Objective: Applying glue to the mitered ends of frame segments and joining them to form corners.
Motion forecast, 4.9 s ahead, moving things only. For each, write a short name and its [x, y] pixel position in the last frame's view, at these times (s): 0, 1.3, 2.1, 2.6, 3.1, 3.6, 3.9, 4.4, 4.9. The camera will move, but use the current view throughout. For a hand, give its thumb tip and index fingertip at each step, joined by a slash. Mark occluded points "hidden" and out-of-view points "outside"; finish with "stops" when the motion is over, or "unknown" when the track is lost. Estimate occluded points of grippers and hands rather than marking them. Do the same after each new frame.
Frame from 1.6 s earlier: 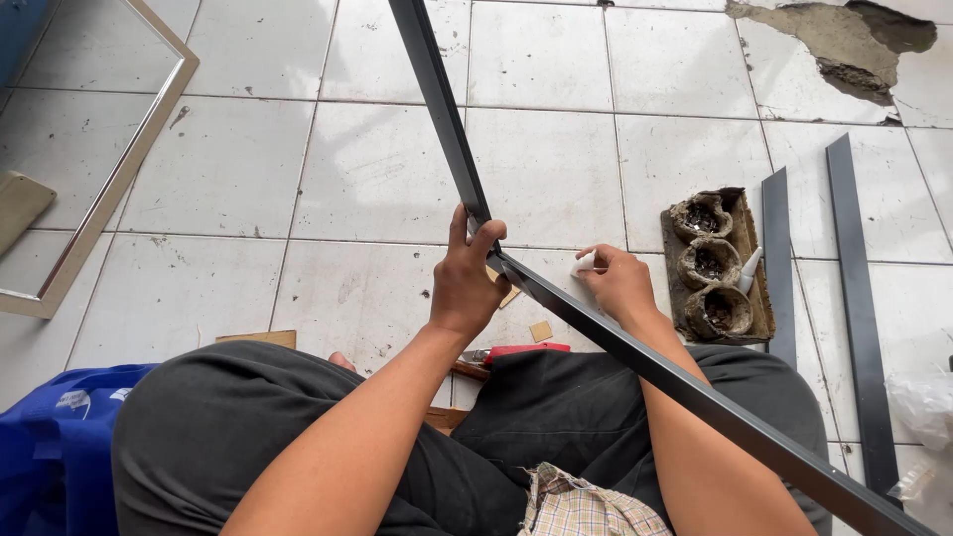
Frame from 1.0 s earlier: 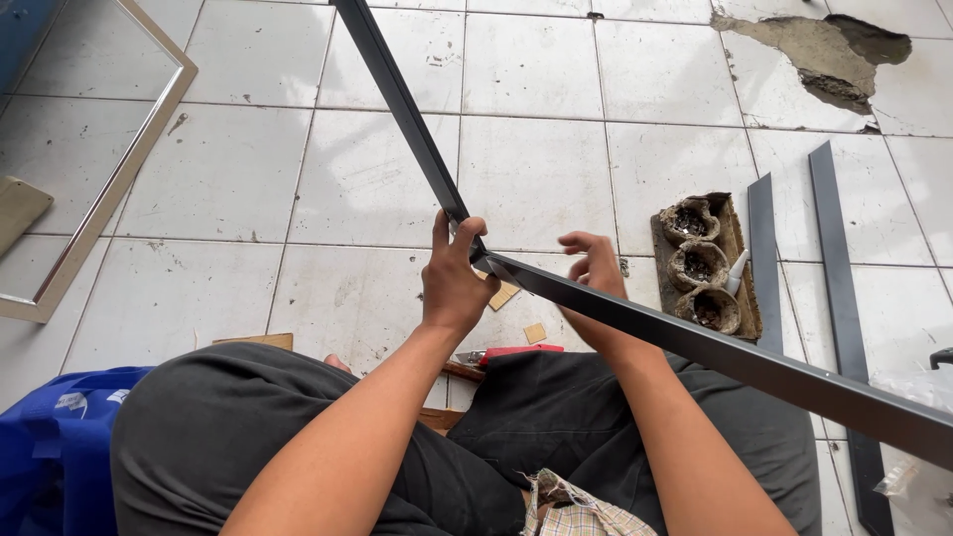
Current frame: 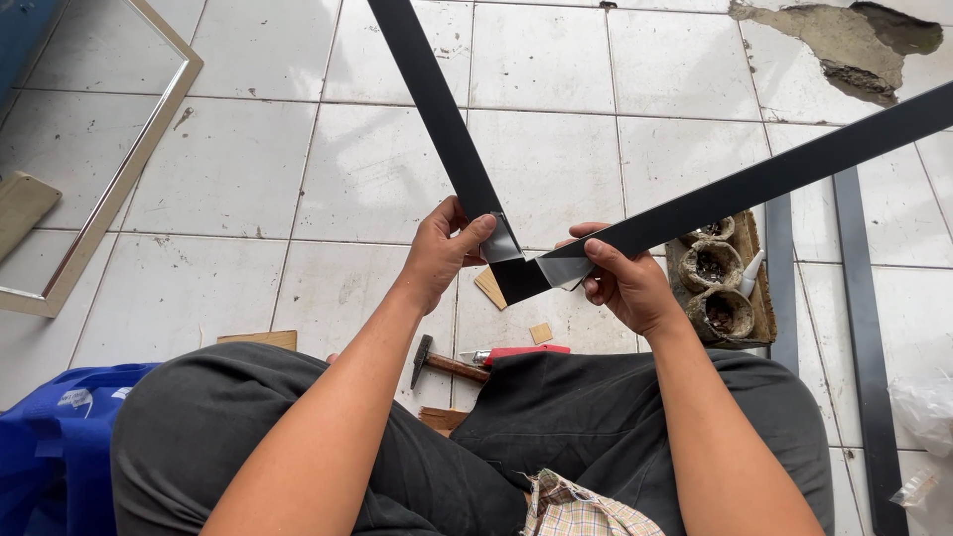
L-shaped dark grey frame piece (two joined segments): [520, 277] [531, 277] [539, 285] [536, 285] [540, 276] [534, 272] [528, 275] [504, 267] [504, 264]
left hand: [495, 215]/[488, 213] [507, 220]/[494, 211] [506, 235]/[492, 241] [501, 237]/[488, 243] [502, 231]/[489, 238] [494, 234]/[481, 242] [492, 236]/[481, 240] [481, 219]/[439, 174] [522, 287]/[510, 206]
right hand: [590, 241]/[575, 227] [596, 229]/[584, 241] [593, 222]/[596, 240] [588, 225]/[593, 240] [604, 216]/[598, 242] [600, 217]/[577, 249] [566, 235]/[555, 239] [532, 261]/[535, 242] [511, 279]/[517, 251]

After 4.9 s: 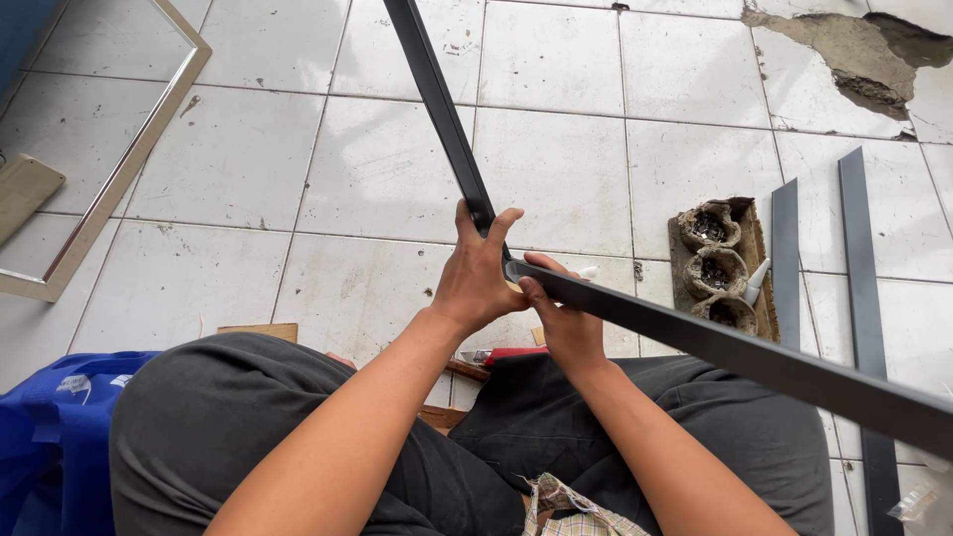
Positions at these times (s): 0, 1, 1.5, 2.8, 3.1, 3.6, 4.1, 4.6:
small white glue bottle with orange label: [585, 274] [585, 274] [590, 254] [569, 267] [573, 266] [591, 271] [581, 235] [581, 235]
left hand: [528, 291]/[518, 208] [517, 282]/[504, 239] [516, 287]/[506, 248] [523, 290]/[518, 256] [521, 290]/[516, 255] [520, 289]/[512, 252] [518, 288]/[509, 251] [515, 285]/[504, 248]
right hand: [518, 282]/[524, 254] [613, 301]/[632, 262] [577, 257]/[571, 256] [548, 280]/[549, 282] [550, 276]/[553, 278] [586, 286]/[580, 265] [632, 286]/[618, 257] [533, 338]/[545, 285]

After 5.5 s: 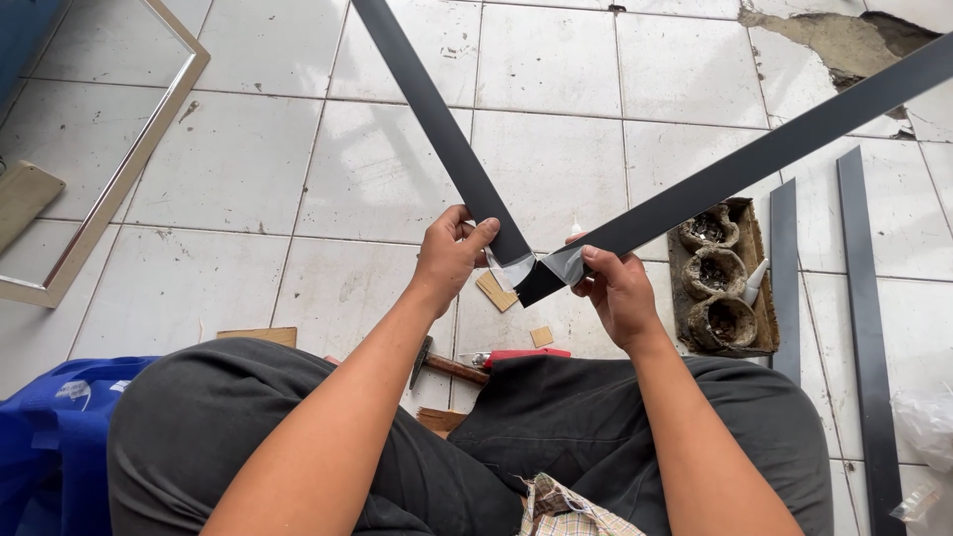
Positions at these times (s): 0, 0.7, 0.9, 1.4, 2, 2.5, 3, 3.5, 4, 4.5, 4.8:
L-shaped dark grey frame piece (two joined segments): [536, 281] [542, 280] [534, 281] [507, 286] [508, 276] [497, 275] stops
small white glue bottle with orange label: [575, 232] [575, 232] [575, 232] [575, 232] [575, 232] [583, 239] [596, 220] [561, 226] [561, 249] [564, 249] [553, 249]
left hand: [494, 221]/[485, 215] [499, 220]/[491, 220] [493, 219]/[485, 215] [472, 232]/[464, 226] [459, 247]/[444, 251] [462, 245]/[435, 253] [460, 252]/[434, 251] [525, 258]/[534, 232] [534, 255]/[547, 253] [540, 242]/[558, 263] [524, 227]/[547, 255]
right hand: [587, 249]/[579, 241] [593, 243]/[587, 246] [581, 247]/[575, 246] [560, 270]/[547, 276] [539, 243]/[538, 258] [574, 250]/[597, 237] [603, 220]/[594, 215] [563, 227]/[560, 222] [552, 220]/[553, 237] [563, 205]/[565, 240] [546, 220]/[556, 234]

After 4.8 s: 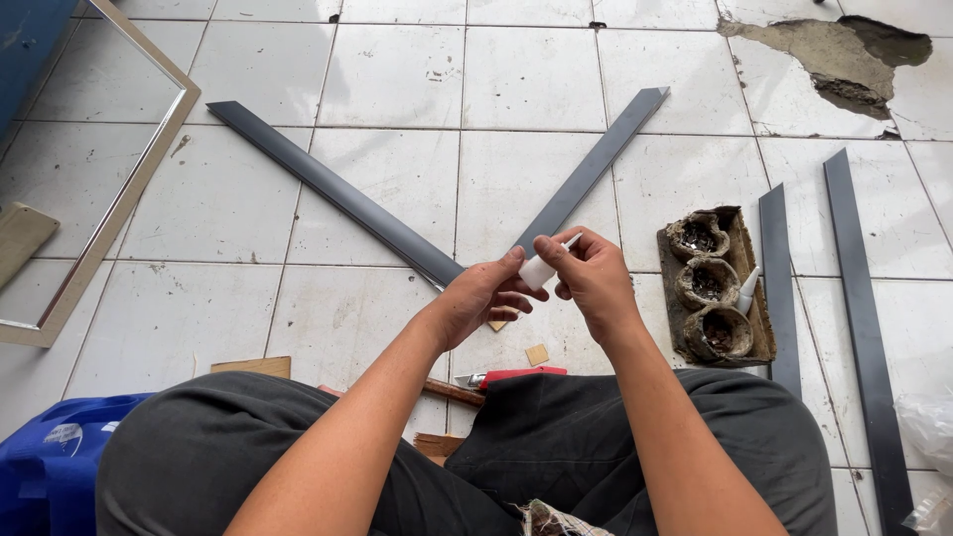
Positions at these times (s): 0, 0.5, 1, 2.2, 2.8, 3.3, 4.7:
small white glue bottle with orange label: [541, 268] [544, 273] [551, 295] hidden hidden hidden hidden
small white glue bottle with pointed nozzle: [748, 290] [748, 290] [748, 290] [758, 280] [557, 288] [556, 289] [530, 278]
left hand: [515, 245]/[540, 271] [482, 240]/[495, 253] [485, 245]/[495, 258] [501, 243]/[507, 246] [564, 304]/[568, 283] [559, 290]/[559, 302] [555, 281]/[535, 279]
right hand: [535, 239]/[547, 251] [533, 257]/[543, 253] [531, 288]/[542, 281] [735, 277]/[743, 271] [552, 275]/[563, 273] [561, 263]/[566, 287] [551, 305]/[549, 282]

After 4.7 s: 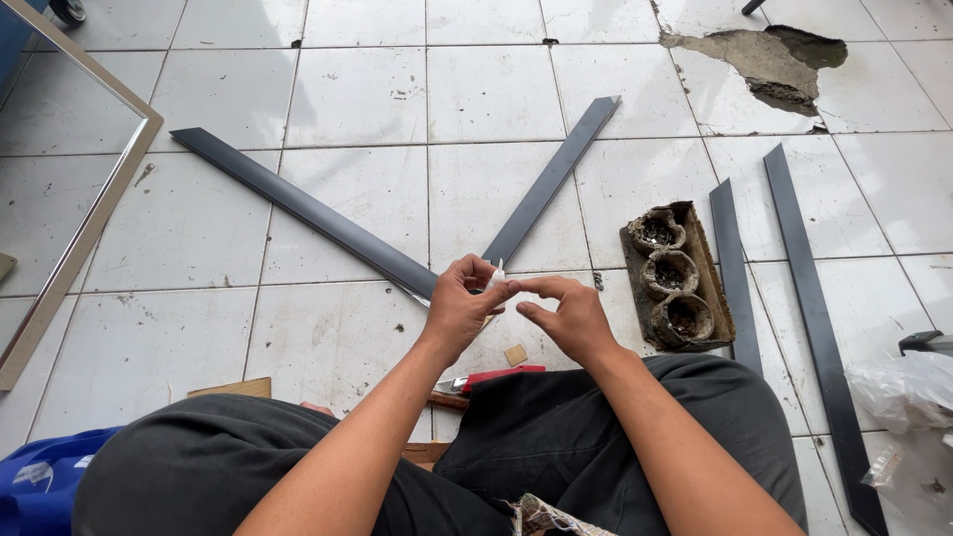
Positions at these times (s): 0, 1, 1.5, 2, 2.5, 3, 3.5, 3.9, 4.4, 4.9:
L-shaped dark grey frame piece (two joined segments): [465, 296] [465, 296] [465, 296] [467, 301] [466, 291] [483, 300] [478, 306] [473, 313] stops
small white glue bottle with pointed nozzle: [496, 281] [578, 283] [574, 286] stops
left hand: [520, 283]/[501, 282] [505, 258]/[487, 250] [450, 266]/[444, 271] [410, 308]/[435, 271] [414, 292]/[438, 267] [425, 307]/[451, 264] [447, 355]/[413, 321] [449, 291]/[438, 296] [414, 284]/[383, 298] [421, 296]/[408, 291]
right hand: [519, 307]/[515, 285] [590, 294]/[587, 262] [578, 246]/[534, 254] [521, 278]/[498, 288] [513, 283]/[503, 291] [529, 256]/[509, 275] [523, 257]/[504, 279] [524, 260]/[504, 283] [500, 276]/[499, 288] [506, 276]/[503, 290]

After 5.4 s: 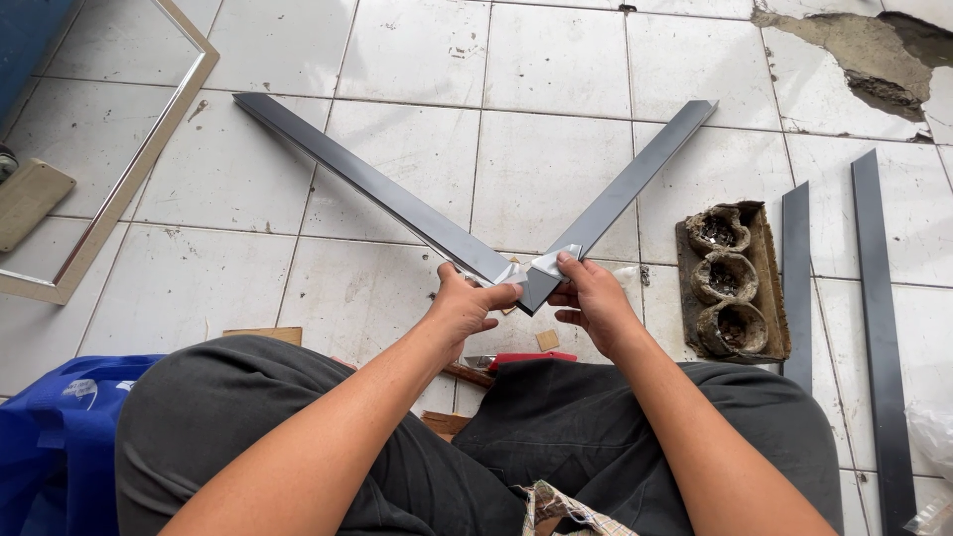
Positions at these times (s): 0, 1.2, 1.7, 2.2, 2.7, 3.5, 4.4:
L-shaped dark grey frame piece (two joined segments): [535, 287] [517, 285] [511, 266] [511, 261] [502, 267] [508, 277] [504, 266]
left hand: [512, 297]/[462, 270] [488, 261]/[453, 235] [480, 240]/[432, 181] [528, 293]/[502, 185] [515, 280]/[495, 233] [514, 286]/[508, 240] [513, 288]/[503, 237]
right hand: [563, 255]/[558, 269] [552, 256]/[550, 264] [544, 273]/[549, 256] [530, 280]/[538, 277] [509, 290]/[523, 293] [516, 294]/[512, 271] [681, 269]/[683, 240]

